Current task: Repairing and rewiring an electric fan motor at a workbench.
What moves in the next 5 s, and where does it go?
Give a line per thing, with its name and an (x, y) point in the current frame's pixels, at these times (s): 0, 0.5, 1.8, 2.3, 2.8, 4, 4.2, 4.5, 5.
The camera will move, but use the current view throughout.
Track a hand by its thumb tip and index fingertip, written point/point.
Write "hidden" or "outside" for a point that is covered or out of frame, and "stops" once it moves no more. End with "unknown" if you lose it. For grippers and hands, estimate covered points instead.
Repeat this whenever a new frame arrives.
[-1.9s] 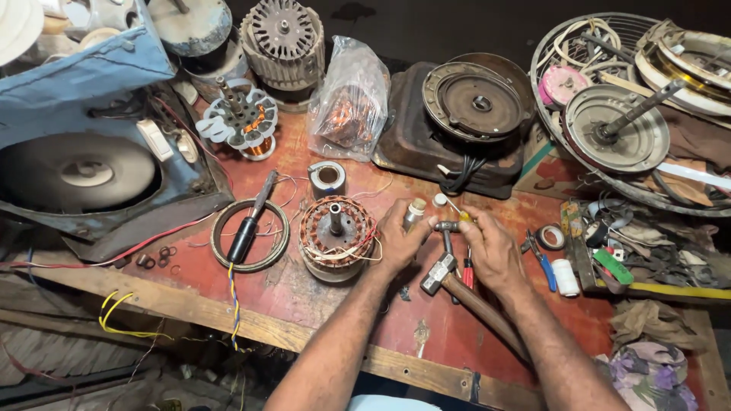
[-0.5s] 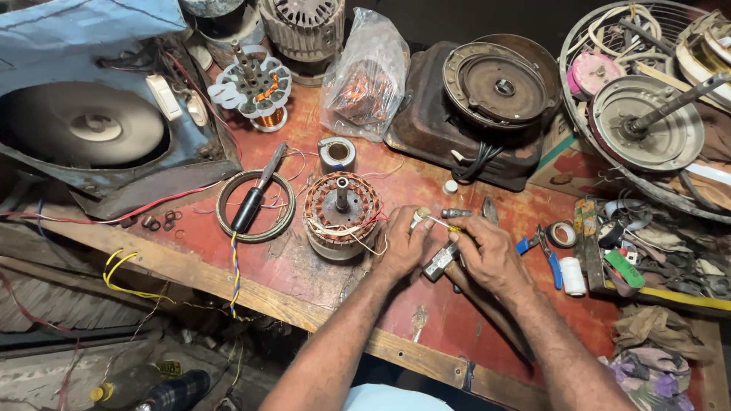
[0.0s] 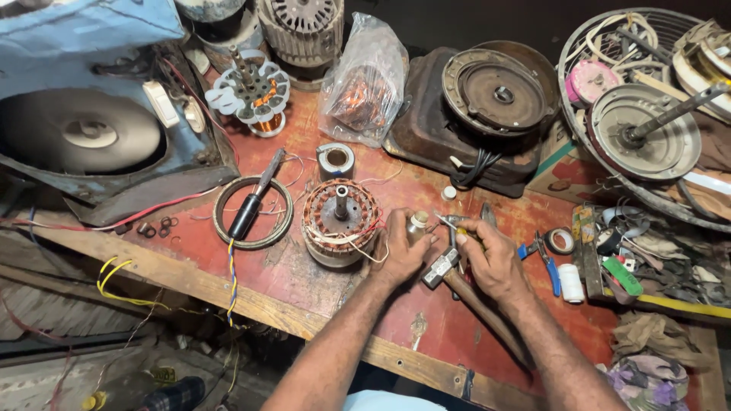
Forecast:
small bottle of amber liquid: (417, 225) (412, 220) (422, 229) (423, 229) (428, 240) (426, 235) (426, 236) (426, 236) (422, 241)
yellow-handled screwdriver: (459, 229) (457, 233) (449, 234) (449, 232) (442, 232) (449, 239) stops
left hand: (433, 235)/(412, 214) (419, 222)/(413, 209) (431, 227)/(429, 224) (437, 233)/(431, 224) (435, 249)/(434, 227) (435, 236)/(430, 221) (435, 237)/(430, 220) (435, 237)/(431, 227) (435, 238)/(427, 234)
right hand: (463, 237)/(460, 226) (460, 241)/(456, 228) (458, 243)/(452, 230) (457, 239)/(455, 225) (437, 244)/(435, 229) (453, 248)/(451, 237) (454, 249)/(450, 239) (452, 248)/(446, 239) (448, 254)/(443, 237)

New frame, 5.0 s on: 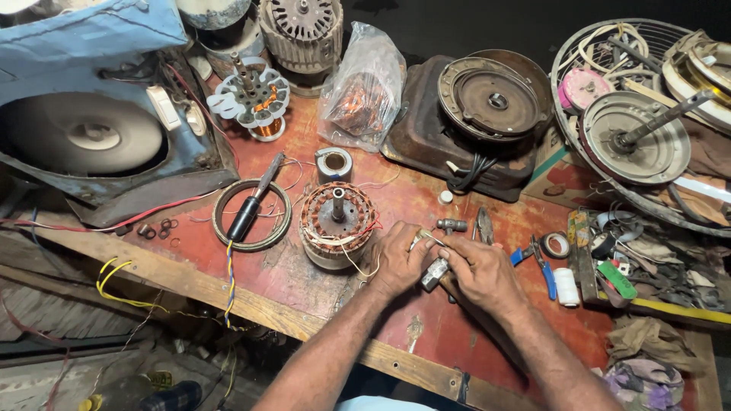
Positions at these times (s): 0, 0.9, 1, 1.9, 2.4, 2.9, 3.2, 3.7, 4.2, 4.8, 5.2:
small bottle of amber liquid: (418, 241) (413, 233) (417, 234) (434, 234) (433, 230) (413, 201) stops
yellow-handled screwdriver: (443, 244) (478, 230) (469, 229) (468, 230) (465, 229) (445, 197) (452, 197) (463, 202) (438, 256) (369, 279) (360, 274)
left hand: (431, 239)/(423, 235) (412, 246)/(408, 219) (412, 246)/(414, 218) (423, 245)/(433, 221) (420, 240)/(431, 216) (412, 213)/(406, 184) (417, 218)/(388, 190) (434, 241)/(408, 206) (403, 298)/(401, 292) (307, 253)/(311, 244) (306, 250)/(310, 243)
right hand: (444, 254)/(439, 237) (470, 233)/(471, 225) (475, 235)/(474, 225) (464, 236)/(468, 222) (462, 232)/(465, 220) (454, 195)/(458, 198) (464, 192)/(467, 196) (474, 198)/(470, 200) (439, 262)/(441, 247) (369, 285)/(375, 272) (360, 280)/(366, 270)

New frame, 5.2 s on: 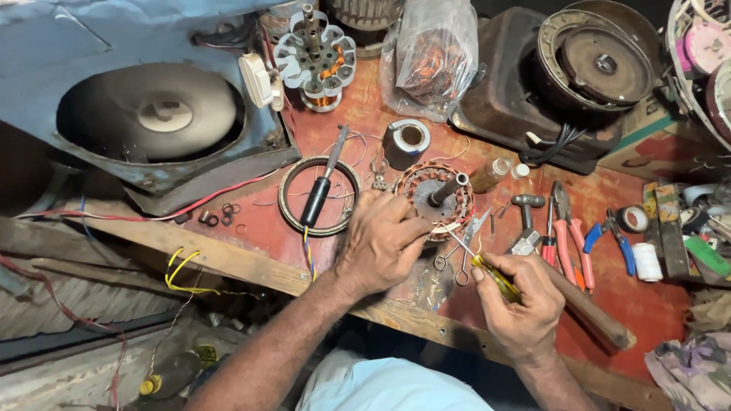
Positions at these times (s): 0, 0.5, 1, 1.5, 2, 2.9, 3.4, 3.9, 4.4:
yellow-handled screwdriver: (481, 264) (474, 261) (473, 260) (471, 259) (472, 258) (476, 259) (481, 259) (517, 246) (535, 218)
left hand: (421, 237)/(426, 230) (421, 238)/(425, 232) (420, 236)/(422, 232) (421, 238)/(422, 232) (422, 238)/(423, 233) (427, 237)/(428, 233) (432, 241)/(430, 235) (460, 251)/(460, 234) (569, 278)/(570, 244)
right hand: (482, 270)/(490, 259) (474, 265)/(480, 255) (471, 264)/(476, 254) (469, 263)/(475, 254) (470, 262)/(476, 252) (478, 264)/(483, 255) (480, 263)/(483, 251) (524, 258)/(528, 238) (546, 224)/(546, 210)

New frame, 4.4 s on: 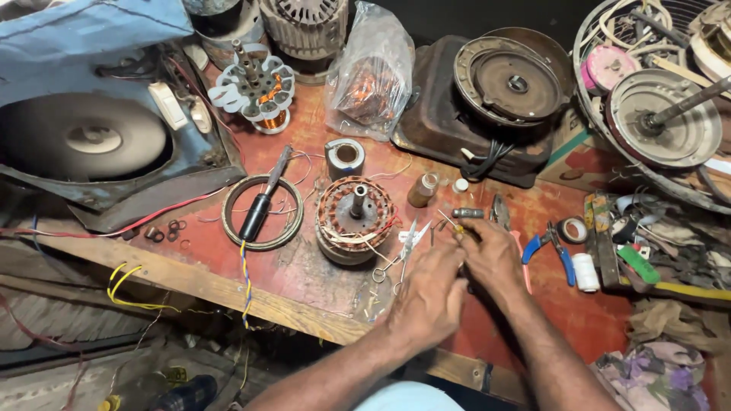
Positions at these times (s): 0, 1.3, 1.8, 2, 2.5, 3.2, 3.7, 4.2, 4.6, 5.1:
small bottle of amber liquid: (423, 190) (435, 192) (436, 192) (436, 190) stops
white bottle cap: (460, 185) (460, 185) (460, 185) (460, 185) (460, 185) (456, 191) (439, 181) stops
left hand: (459, 282)/(458, 250) (444, 198)/(426, 175) (442, 198)/(427, 173) (441, 199)/(428, 173) (447, 199)/(433, 174) (447, 196)/(430, 175) (445, 199)/(433, 174) stops
right hand: (462, 233)/(464, 220) (460, 179)/(462, 172) (450, 186)/(451, 177) (449, 189)/(449, 179) (471, 218)/(476, 213) (463, 199)/(457, 188) (453, 189)/(443, 174) (441, 181)/(444, 167) (440, 179)/(449, 168) (435, 180)/(451, 174)

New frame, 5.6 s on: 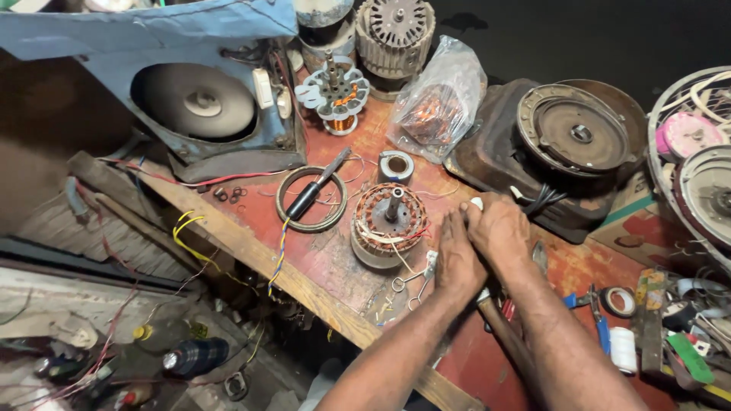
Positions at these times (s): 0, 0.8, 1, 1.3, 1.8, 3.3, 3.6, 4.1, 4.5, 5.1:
left hand: (480, 245)/(453, 208) (433, 280)/(426, 273) (370, 235)/(365, 224) (355, 238)/(352, 202) (358, 232)/(361, 207) (358, 225)/(362, 216) (356, 225)/(362, 215) (353, 224)/(360, 215) (356, 215)/(360, 200) (372, 216)/(373, 200)
right hand: (466, 203)/(482, 202) (471, 262)/(474, 254) (419, 256)/(425, 249) (396, 248)/(401, 244) (391, 244)/(397, 239) (387, 232)/(384, 222) (405, 233)/(406, 228) (407, 258)/(409, 255) (455, 266)/(459, 259) (483, 288)/(488, 284)

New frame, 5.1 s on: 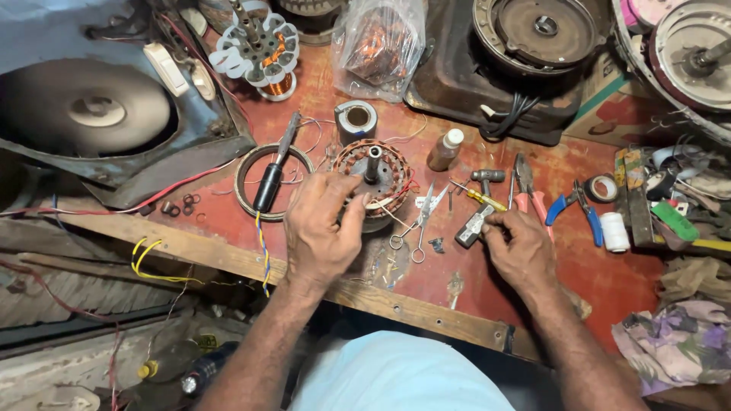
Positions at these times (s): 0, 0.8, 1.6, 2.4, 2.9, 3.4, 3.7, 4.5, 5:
thin white wire sleeve: hidden hidden hidden hidden hidden (376, 69) (391, 157) (376, 191) (375, 200)
left hand: (361, 197)/(356, 179) (328, 201)/(323, 187) (344, 184)/(340, 167) (313, 142)/(310, 131) (333, 149)/(328, 131) (338, 147)/(336, 133) (357, 148)/(370, 147) (318, 163)/(316, 164) (292, 167)/(292, 169)
right hand: (489, 227)/(492, 221) (487, 223)/(487, 219) (455, 226)/(459, 221) (406, 132)/(408, 133) (414, 131)/(404, 119) (424, 71)/(435, 70) (418, 173)/(416, 167) (435, 226)/(445, 230) (447, 238)/(449, 237)

